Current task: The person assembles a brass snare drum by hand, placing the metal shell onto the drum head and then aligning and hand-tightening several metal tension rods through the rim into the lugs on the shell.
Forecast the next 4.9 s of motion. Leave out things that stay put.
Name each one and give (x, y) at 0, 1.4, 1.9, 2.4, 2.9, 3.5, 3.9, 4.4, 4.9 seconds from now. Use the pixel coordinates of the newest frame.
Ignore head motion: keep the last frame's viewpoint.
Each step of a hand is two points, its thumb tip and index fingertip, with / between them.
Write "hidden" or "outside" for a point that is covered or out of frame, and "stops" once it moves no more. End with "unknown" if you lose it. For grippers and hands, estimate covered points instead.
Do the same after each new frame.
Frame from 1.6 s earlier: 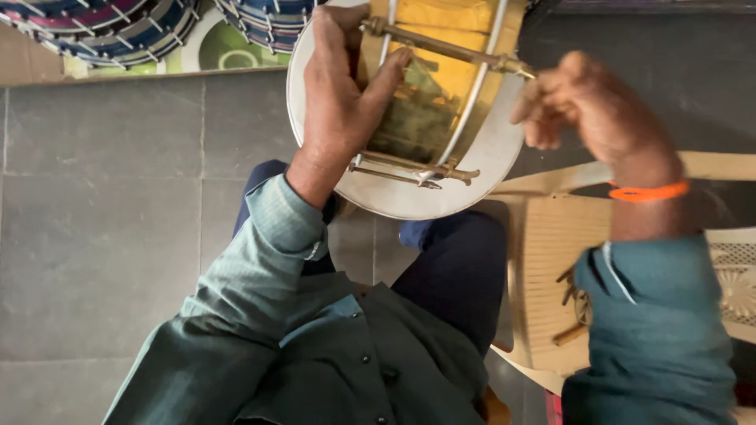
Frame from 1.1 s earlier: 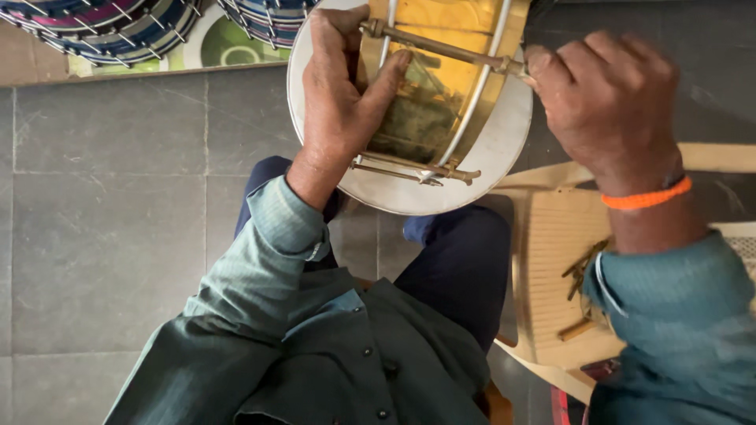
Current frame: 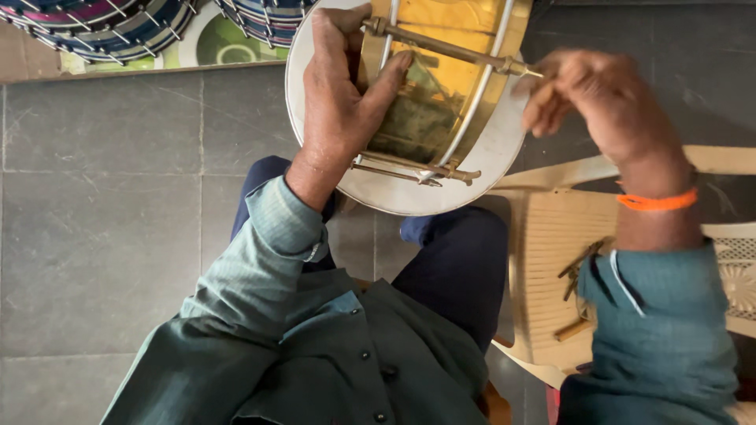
right hand: (547, 82)/(528, 94) (548, 70)/(537, 95) (530, 90)/(538, 78) (521, 96)/(548, 51) (551, 80)/(563, 66) (529, 71)/(544, 63) (538, 76)/(548, 70) (523, 132)/(519, 107) (524, 149)/(512, 137)

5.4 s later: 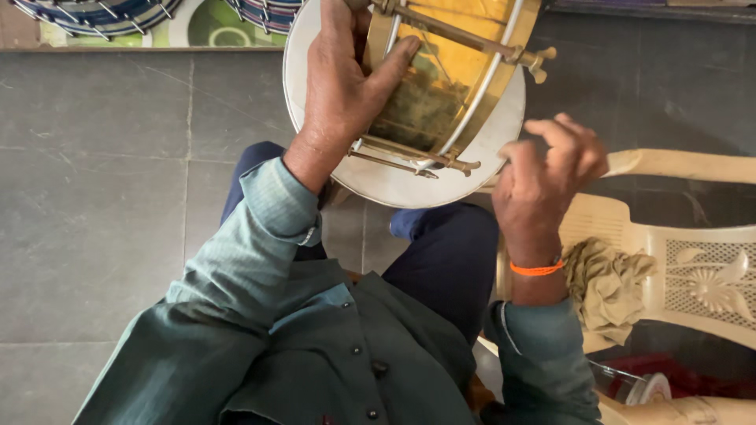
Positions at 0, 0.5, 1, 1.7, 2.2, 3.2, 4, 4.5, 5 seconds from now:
brass snare drum: (443, 71) (449, 65) (394, 85) (400, 65) (401, 62) (427, 24) (446, 44) (458, 56) (459, 51)
brass wing nut: (536, 63) (536, 63) hidden hidden hidden (554, 17) (551, 31) (555, 44) (563, 39)
left hand: (409, 43)/(367, 11) (410, 48)/(368, 11) (404, 9)/outside outside outside outside unknown
right hand: (522, 152)/(515, 142) (502, 134)/(512, 99) (379, 2)/outside (405, 13)/outside (401, 17)/outside (529, 28)/(550, 9) (545, 101)/(554, 55) (572, 83)/(579, 24) (570, 45)/(612, 8)

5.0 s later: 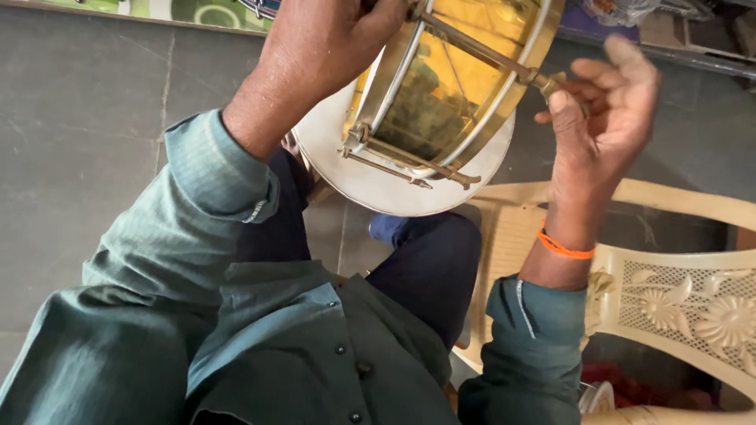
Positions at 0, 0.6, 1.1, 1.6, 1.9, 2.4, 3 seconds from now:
left hand: outside/(379, 11) outside/(381, 11) outside/(377, 14) outside/(375, 8) outside/(383, 7) (397, 32)/(379, 24) (393, 5)/(390, 10)
right hand: (557, 91)/(597, 61) (560, 128)/(556, 107) (557, 133)/(568, 93) (552, 129)/(551, 86) (552, 126)/(578, 77) (547, 98)/(580, 63) (533, 85)/(557, 77)

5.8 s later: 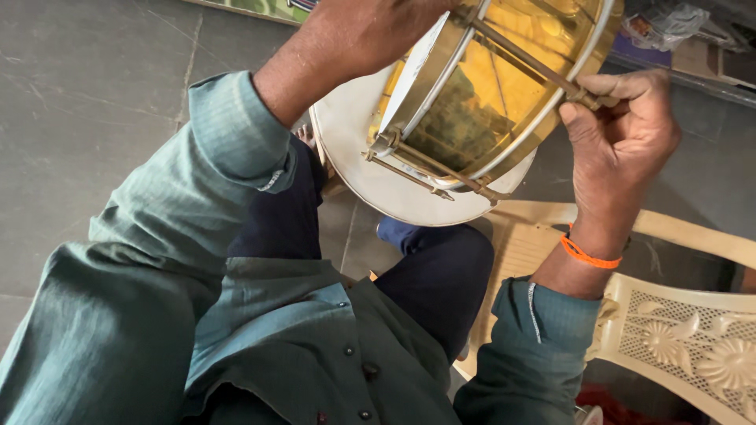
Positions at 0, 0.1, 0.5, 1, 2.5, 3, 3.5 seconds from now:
brass snare drum: (494, 89) (493, 90) (494, 88) (494, 85) (501, 60) (496, 70) (502, 116)
brass tension rod: hidden hidden hidden (520, 55) (522, 58) outside (417, 223)
brass wing nut: (595, 100) (595, 100) (596, 101) (597, 102) (593, 105) (597, 112) (442, 237)
right hand: (562, 99)/(594, 86) (562, 99)/(594, 86) (564, 98)/(594, 88) (563, 98)/(597, 86) (563, 105)/(588, 91) (575, 116)/(591, 100) (440, 250)/(425, 235)

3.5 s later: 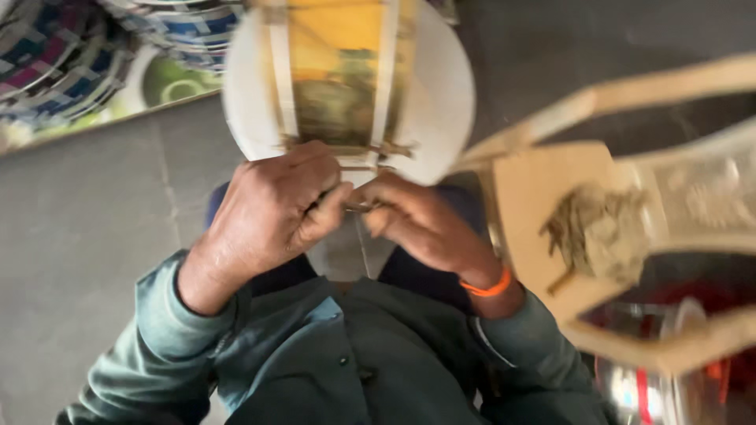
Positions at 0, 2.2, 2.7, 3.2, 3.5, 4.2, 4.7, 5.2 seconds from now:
brass snare drum: (338, 68) hidden (328, 83) (285, 96) (300, 89) (311, 77) (316, 75) (318, 80)
brass tension rod: (352, 203) (522, 247) stops
second brass wing nut: hidden hidden (417, 18) (410, 19) (406, 19) (396, 20) (385, 9) (388, 16)
right hand: (369, 217)/(354, 210) (386, 186)/(383, 167) (419, 141)/(416, 119) (371, 67)/(379, 82) (367, 25)/(382, 47) (400, 45)/(404, 57) (393, 28)/(405, 14) (397, 21)/(406, 50)

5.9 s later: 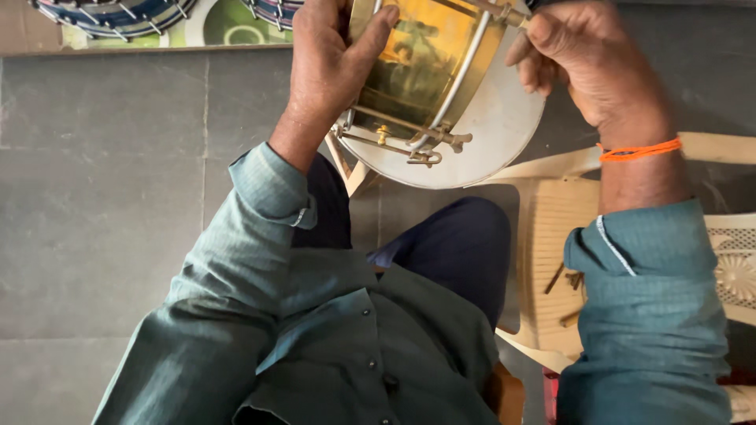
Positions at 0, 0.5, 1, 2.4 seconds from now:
left hand: (389, 9)/(360, 12) (393, 8)/outside (386, 11)/outside (392, 12)/outside
right hand: (540, 26)/(523, 60) (524, 34)/(552, 23) (510, 49)/(534, 36) (529, 39)/(549, 32)

